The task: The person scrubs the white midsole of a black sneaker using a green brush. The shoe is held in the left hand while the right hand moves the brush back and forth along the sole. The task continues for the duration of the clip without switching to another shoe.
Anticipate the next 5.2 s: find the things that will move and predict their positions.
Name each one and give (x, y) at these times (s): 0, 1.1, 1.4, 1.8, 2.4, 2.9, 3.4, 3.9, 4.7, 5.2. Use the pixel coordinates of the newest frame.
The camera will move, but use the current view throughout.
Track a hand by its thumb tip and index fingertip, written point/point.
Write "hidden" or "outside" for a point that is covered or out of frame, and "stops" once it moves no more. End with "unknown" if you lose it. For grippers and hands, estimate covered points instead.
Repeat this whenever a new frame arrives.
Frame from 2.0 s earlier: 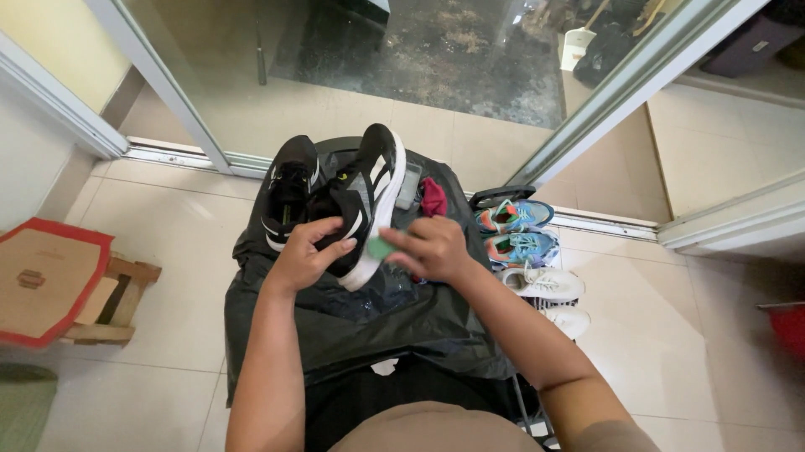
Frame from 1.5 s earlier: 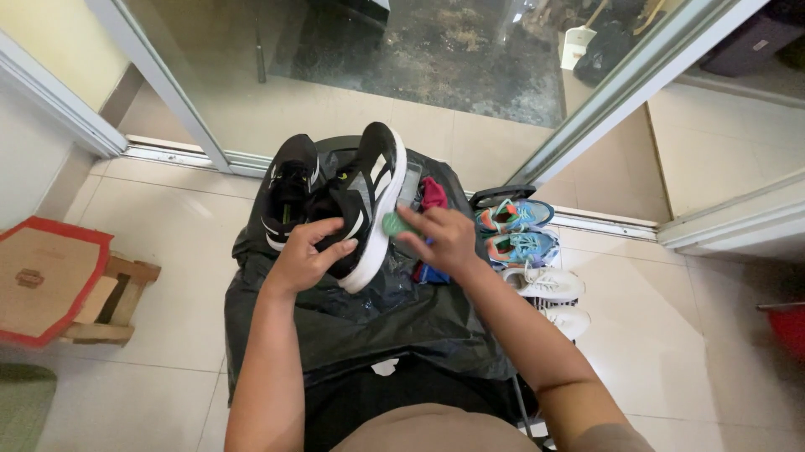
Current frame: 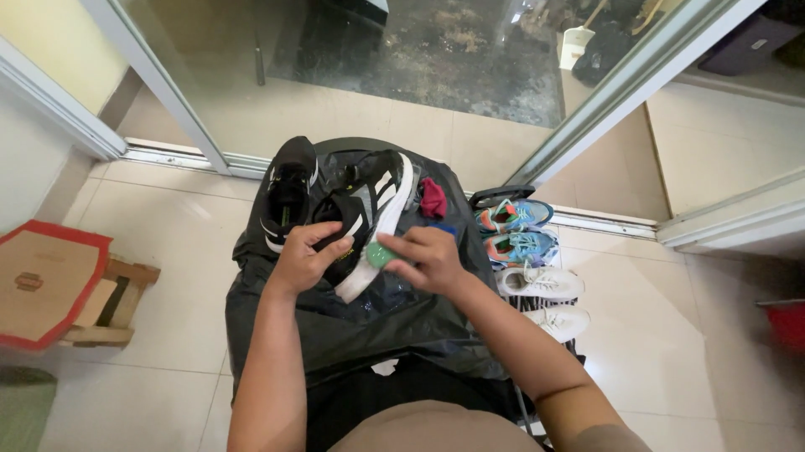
black sneaker with white sole: (370, 220) (358, 212) (356, 208) (351, 207) (345, 204) (343, 200) stops
green scrub brush: (382, 255) (372, 280) (387, 253) (376, 275) (391, 242) (374, 267) (394, 230) (372, 269) (385, 232) (372, 267)
left hand: (347, 241)/(345, 232) (350, 240)/(341, 225) (348, 236)/(339, 221) (343, 229)/(334, 220) (342, 225)/(333, 218) (338, 220)/(328, 214) stops
right hand: (387, 263)/(379, 236) (371, 293)/(370, 263) (385, 264)/(387, 235) (374, 283)/(375, 257) (385, 255)/(393, 225) (369, 279)/(376, 249) (388, 242)/(394, 215) (369, 280)/(370, 249) (385, 243)/(386, 217) (370, 275)/(365, 248)

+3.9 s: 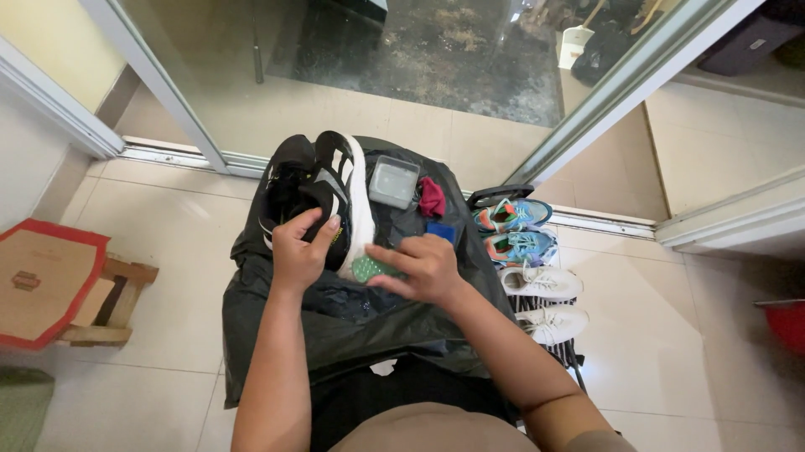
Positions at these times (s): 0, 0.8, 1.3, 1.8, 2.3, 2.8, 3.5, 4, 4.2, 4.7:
green scrub brush: (371, 269) (385, 232) (371, 267) (384, 231) (368, 268) (375, 246) (374, 251) (365, 275) (382, 232) (367, 268)
right hand: (368, 280)/(368, 249) (384, 243)/(385, 217) (368, 275)/(364, 248) (384, 241)/(381, 216) (367, 277)/(363, 249) (375, 254)/(371, 228) (372, 260)/(370, 234) (362, 283)/(360, 256) (381, 241)/(379, 216) (366, 278)/(361, 249)

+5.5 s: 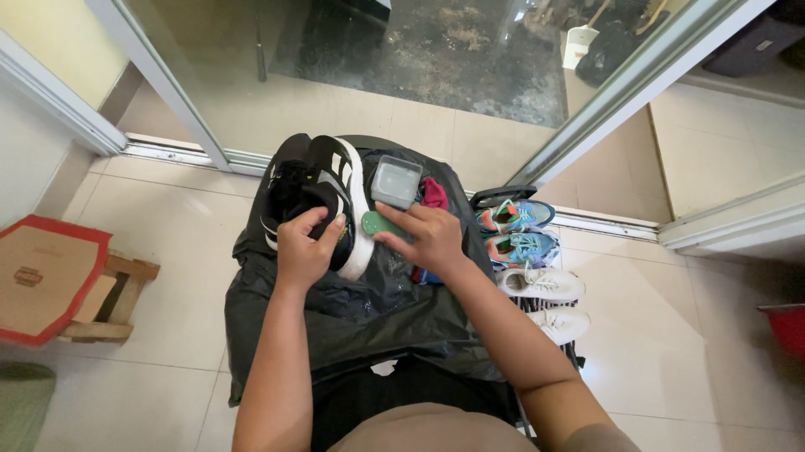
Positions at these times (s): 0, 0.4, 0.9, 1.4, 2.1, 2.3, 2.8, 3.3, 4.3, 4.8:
black sneaker with white sole: (337, 202) (338, 202) (342, 202) (340, 203) (347, 205) (348, 206) (349, 208) (352, 209) (355, 200) (362, 201)
green scrub brush: (380, 225) (382, 229) (365, 287) (387, 225) (388, 227) (373, 248) (387, 238) (384, 252) (385, 247) (392, 241)
left hand: (341, 219)/(332, 214) (341, 218)/(330, 213) (344, 218)/(333, 212) (343, 221)/(333, 215) (350, 224)/(339, 220) (350, 226)/(340, 220) (352, 225)/(341, 218) (354, 228)/(342, 222) (355, 223)/(342, 222) (358, 222)/(351, 223)
right hand: (378, 236)/(376, 209) (377, 242)/(380, 214) (363, 295)/(358, 268) (384, 237)/(386, 211) (386, 238)/(386, 212) (373, 259)/(371, 231) (381, 249)/(383, 221) (381, 262)/(383, 234) (383, 260)/(387, 230) (390, 252)/(396, 224)

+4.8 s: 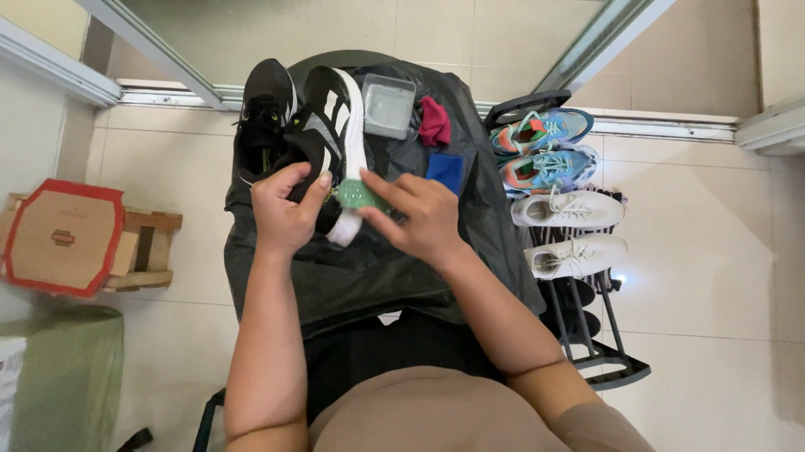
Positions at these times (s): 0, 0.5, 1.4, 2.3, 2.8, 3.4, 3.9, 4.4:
green scrub brush: (361, 196) (368, 174) (358, 178) (364, 174) (360, 165) (353, 169) stops
right hand: (361, 208)/(363, 175) (370, 190)/(370, 156) (358, 196)/(357, 161) (365, 191)/(368, 157) (358, 181)/(360, 147) (353, 186)/(357, 149) stops

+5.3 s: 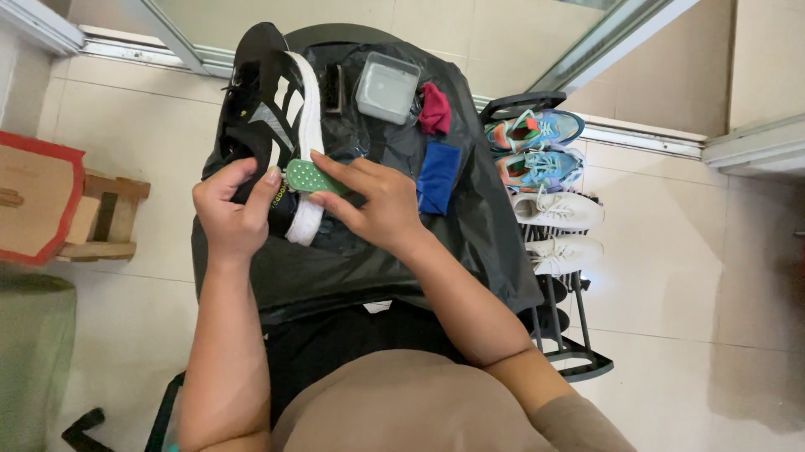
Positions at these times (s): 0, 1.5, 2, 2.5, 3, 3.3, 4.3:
black sneaker with white sole: (279, 138) (273, 157) (269, 156) (283, 145) (314, 138) (324, 135) (339, 139)
green scrub brush: (313, 178) (299, 213) (297, 213) (327, 184) (338, 214) (349, 201) (374, 180)
left hand: (277, 171)/(268, 176) (272, 191)/(259, 190) (269, 192)/(258, 192) (284, 183)/(277, 183) (301, 177)/(293, 175) (312, 174)/(301, 170) (325, 175)/(314, 171)
right hand: (314, 197)/(314, 157) (300, 234)/(296, 190) (299, 233)/(295, 190) (326, 202)/(329, 162) (337, 229)/(329, 190) (349, 214)/(342, 177) (370, 193)/(372, 159)

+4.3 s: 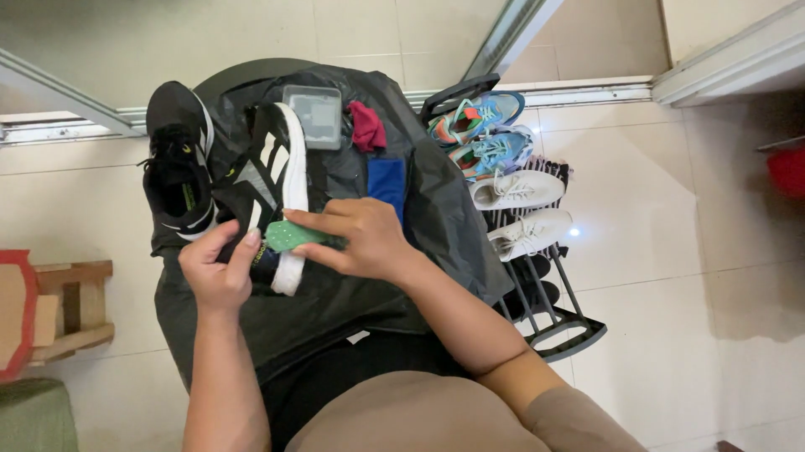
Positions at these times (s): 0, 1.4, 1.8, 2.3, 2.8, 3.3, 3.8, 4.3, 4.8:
black sneaker with white sole: (264, 192) (267, 191) (258, 193) (254, 201) (252, 203) (245, 207) stops
green scrub brush: (297, 236) (298, 231) (299, 214) (278, 266) (299, 234) (279, 278) (302, 248) (275, 275) (290, 262)
left hand: (259, 233)/(247, 231) (262, 232)/(251, 236) (256, 237)/(243, 238) (249, 242)/(245, 248) (254, 245)/(244, 247) (248, 249)/(237, 252) (252, 251)/(242, 253) (242, 248)/(235, 252) (245, 251)/(232, 250)
right hand: (297, 251)/(289, 216) (300, 248)/(290, 213) (300, 232)/(291, 194) (280, 282)/(266, 243) (299, 251)/(290, 215) (283, 296)/(269, 258) (302, 266)/(288, 229) (276, 293)/(264, 257) (292, 280)/(279, 244)

